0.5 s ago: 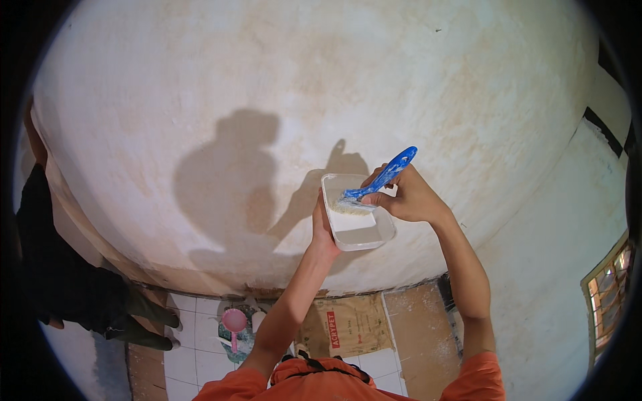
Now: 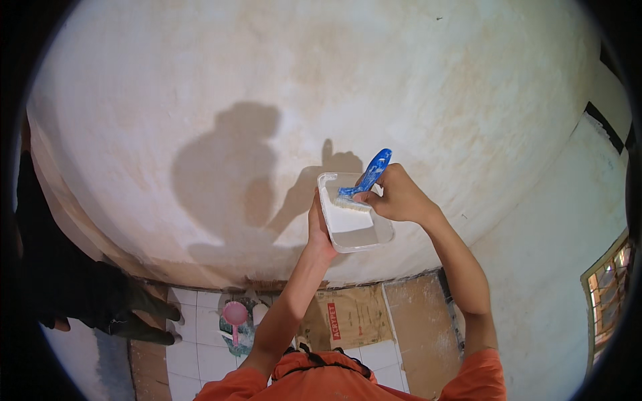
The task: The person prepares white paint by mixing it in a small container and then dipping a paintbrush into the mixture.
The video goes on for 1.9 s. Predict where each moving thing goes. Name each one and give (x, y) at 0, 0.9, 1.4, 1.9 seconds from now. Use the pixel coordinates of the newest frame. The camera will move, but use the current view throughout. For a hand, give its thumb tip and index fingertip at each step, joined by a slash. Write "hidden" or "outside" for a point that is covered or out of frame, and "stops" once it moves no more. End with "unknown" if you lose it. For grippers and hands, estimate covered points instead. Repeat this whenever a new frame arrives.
clear plastic paint container: (354, 214) (351, 231) stops
blue-handled paintbrush: (365, 182) (369, 202) (376, 201) (376, 196)
left hand: (316, 188)/(350, 183) (318, 206)/(347, 201) (323, 208)/(353, 205) (320, 203)/(350, 198)
right hand: (363, 197)/(361, 190) (363, 218)/(363, 212) (369, 214)/(368, 210) (366, 214)/(365, 206)

